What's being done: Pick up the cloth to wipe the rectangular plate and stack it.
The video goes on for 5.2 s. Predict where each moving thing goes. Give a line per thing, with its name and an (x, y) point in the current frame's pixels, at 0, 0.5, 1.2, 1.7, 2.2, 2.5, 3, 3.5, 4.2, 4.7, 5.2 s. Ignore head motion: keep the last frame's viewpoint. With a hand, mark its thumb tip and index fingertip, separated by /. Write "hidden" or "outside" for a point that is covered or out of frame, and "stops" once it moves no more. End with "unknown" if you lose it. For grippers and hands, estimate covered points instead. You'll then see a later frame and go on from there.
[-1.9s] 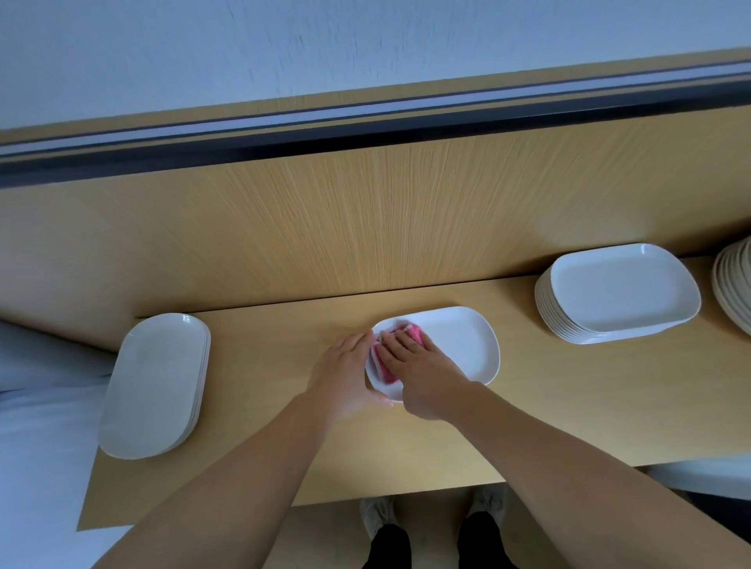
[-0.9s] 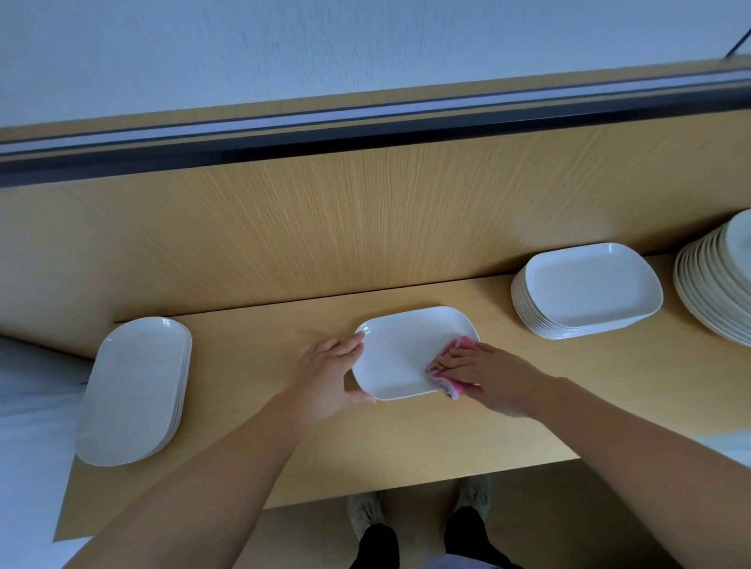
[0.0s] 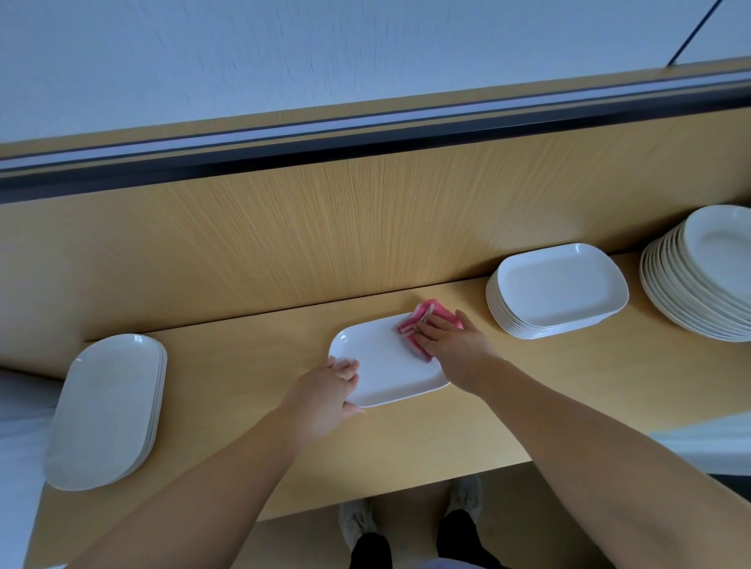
pink cloth: (425, 326) (437, 363) (464, 329) (453, 307) (398, 310) (356, 326) (423, 321) (439, 334) (439, 331) (416, 374) (401, 370)
white rectangular plate: (392, 359) (389, 357) (398, 332) (398, 362) (383, 363) (384, 361) (388, 358) (384, 358) (385, 354) (390, 347) (394, 343)
left hand: (366, 396)/(361, 358) (367, 396)/(360, 360) (351, 351)/(357, 339) (350, 332)/(355, 334) (344, 357)/(338, 350) (350, 351)/(349, 334) (344, 349)/(329, 330) (341, 356)/(327, 340) (355, 393)/(339, 345) (363, 393)/(337, 346) (367, 386)/(342, 338)
right hand: (436, 348)/(413, 328) (448, 392)/(435, 395) (491, 334)/(466, 327) (472, 311)/(441, 300) (422, 320)/(390, 299) (388, 351)/(354, 329) (437, 326)/(414, 295) (445, 355)/(426, 318) (442, 351)/(425, 319) (413, 402)/(399, 361) (428, 427)/(389, 383)

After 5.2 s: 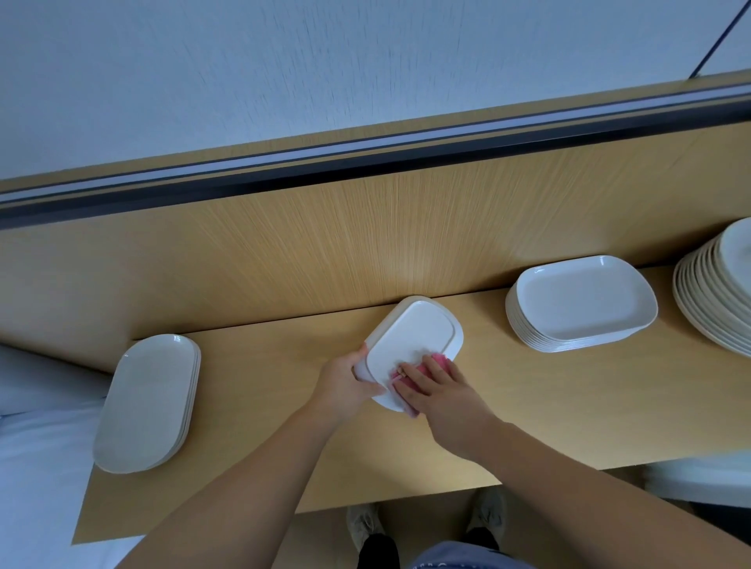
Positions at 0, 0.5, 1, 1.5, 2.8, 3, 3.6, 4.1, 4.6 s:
pink cloth: (418, 378) (441, 341) (407, 362) (408, 337) (423, 331) (357, 341) (241, 364) (239, 369) (301, 338)
white rectangular plate: (411, 351) (408, 354) (414, 350) (414, 357) (358, 364) (281, 363) (147, 408) (149, 396) (142, 401)
left hand: (383, 392)/(361, 345) (383, 396)/(363, 347) (385, 391)/(367, 342) (391, 398)/(369, 349) (322, 389)/(319, 365) (251, 406)/(251, 396) (132, 454)/(146, 444) (153, 452)/(170, 440) (224, 383)/(230, 370)
right hand: (443, 436)/(406, 391) (459, 356)/(429, 332) (438, 400)/(395, 377) (422, 351)/(393, 325) (439, 336)/(406, 315) (374, 342)/(336, 330) (259, 363)/(222, 349) (257, 367)/(220, 351) (317, 338)/(291, 332)

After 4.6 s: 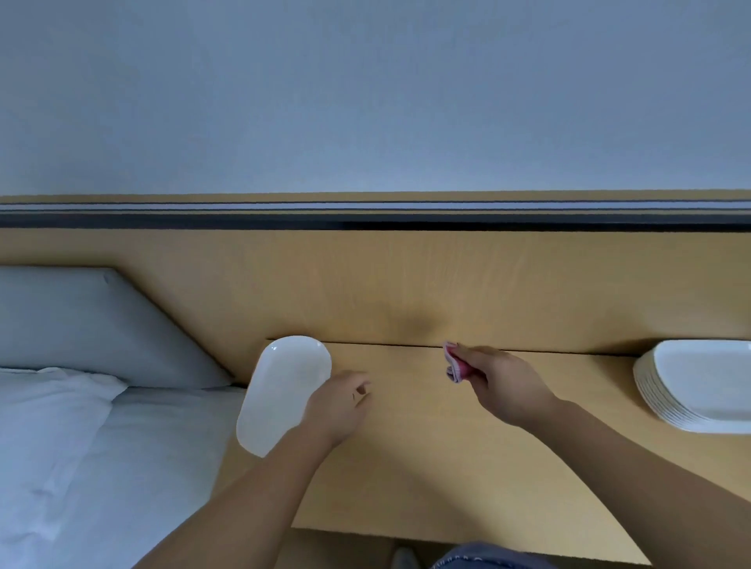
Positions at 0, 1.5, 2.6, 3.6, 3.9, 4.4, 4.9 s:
pink cloth: (455, 364) outside (664, 392) (572, 405) (575, 402) (528, 399) (526, 404)
white rectangular plate: (710, 380) (701, 384) (559, 397) (536, 426) (535, 426) (543, 425) (544, 421)
left hand: (371, 391)/(373, 381) (653, 370)/(657, 379) (506, 387)/(513, 382) (498, 429)/(484, 391) (505, 454)/(485, 387) (504, 449)/(487, 387) (505, 447)/(491, 393)
right hand: (471, 367)/(446, 356) outside (684, 407)/(653, 371) (587, 475)/(568, 422) (558, 428)/(565, 392) (542, 446)/(517, 411) (519, 441)/(510, 384)

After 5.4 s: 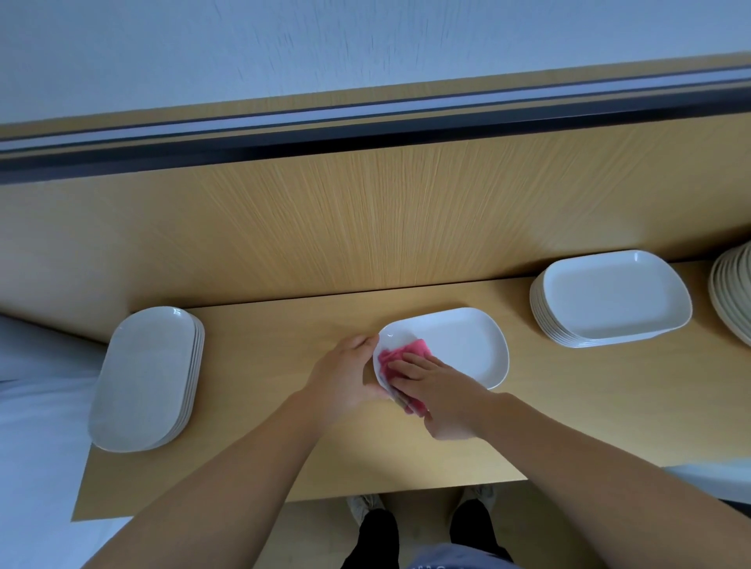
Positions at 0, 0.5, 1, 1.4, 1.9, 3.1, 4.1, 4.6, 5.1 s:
pink cloth: (404, 368) (433, 378) (437, 335) (441, 327) (484, 345) (494, 351) (470, 322) (406, 325) (463, 332)
white rectangular plate: (441, 354) (440, 355) (440, 354) (438, 353) (435, 353) (442, 345) (440, 364) (433, 371) (432, 371)
left hand: (398, 390)/(379, 329) (390, 385)/(383, 328) (402, 400)/(402, 361) (404, 389)/(405, 366) (404, 388)/(400, 367) (383, 394)/(397, 400) (396, 337)/(402, 342) (388, 359)/(393, 350) (388, 360)/(382, 343)
right hand: (419, 407)/(389, 384) (445, 409)/(414, 391) (460, 370)/(429, 354) (455, 356)/(422, 326) (486, 381)/(466, 337) (512, 366)/(490, 357) (485, 333)/(462, 319) (432, 361)/(395, 330) (478, 345)/(455, 307)

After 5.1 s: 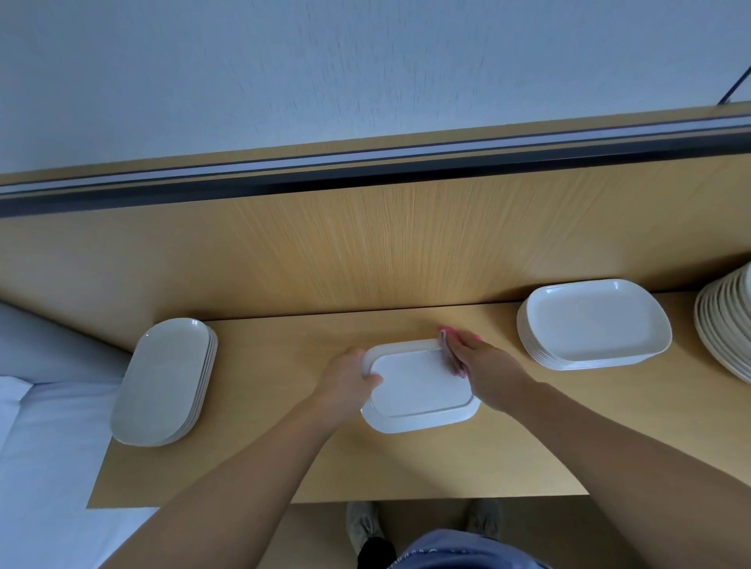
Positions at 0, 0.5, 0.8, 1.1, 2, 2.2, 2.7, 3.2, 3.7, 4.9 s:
pink cloth: (452, 351) (445, 345) (463, 354) (472, 363) (453, 382) (439, 409) (427, 381) (446, 349) (412, 365) (452, 326)
white rectangular plate: (419, 385) (426, 395) (422, 386) (419, 390) (419, 368) (420, 365) (423, 365) (419, 364) (426, 361) (427, 361)
left hand: (378, 372)/(374, 358) (388, 419)/(388, 359) (391, 418)/(378, 357) (397, 426)/(379, 369) (404, 411)/(382, 354) (403, 411)/(383, 353) (401, 410)/(390, 356) (402, 411)/(390, 353) (407, 408)/(389, 347) (394, 387)/(393, 343)
right hand: (466, 364)/(445, 327) (459, 358)/(427, 336) (469, 365)/(454, 330) (473, 373)/(459, 341) (452, 402)/(444, 361) (453, 472)/(433, 423) (452, 437)/(418, 403) (472, 394)/(434, 366) (433, 401)/(397, 379) (481, 347)/(445, 325)

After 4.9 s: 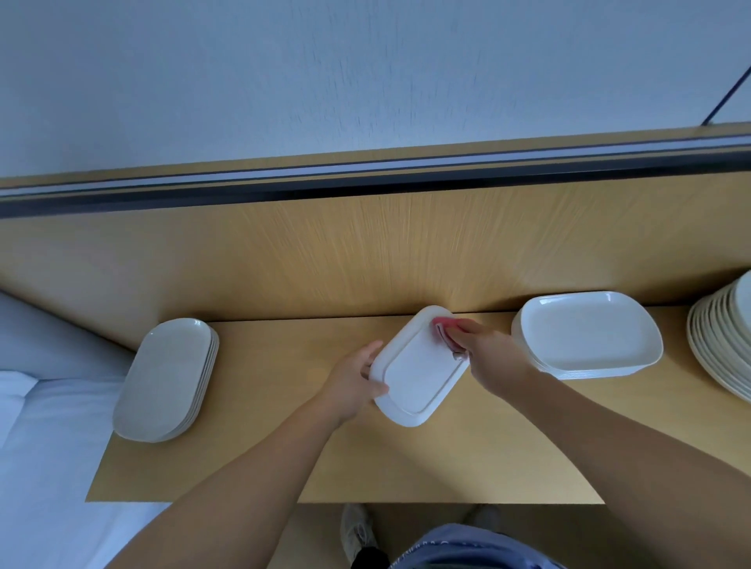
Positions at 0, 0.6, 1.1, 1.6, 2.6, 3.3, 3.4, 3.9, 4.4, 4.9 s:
pink cloth: (447, 333) (390, 324) (256, 348) (226, 362) (436, 332) (641, 326) (645, 322) (657, 320) (660, 303) (498, 313)
white rectangular plate: (420, 365) (327, 344) (217, 359) (200, 368) (174, 369) stops
white rectangular plate: (590, 331) (590, 331) (590, 331) (590, 331) (590, 331) (580, 333) (579, 333) (578, 334) (567, 331) (422, 365)
left hand: (389, 391)/(389, 348) (290, 394)/(299, 382) (149, 424)/(158, 407) (160, 428)/(179, 417) (361, 345)/(362, 332) (527, 315)/(508, 309) (523, 317)/(511, 321) (521, 319)/(516, 321) (502, 311)/(505, 311) (359, 356)/(365, 348)
right hand: (476, 355)/(440, 332) (420, 334)/(375, 313) (290, 352)/(242, 342) (257, 365)/(213, 354) (458, 350)/(425, 313) (665, 343)/(631, 309) (670, 341)/(637, 306) (678, 338)/(647, 302) (679, 321)/(657, 285) (520, 326)/(493, 296)

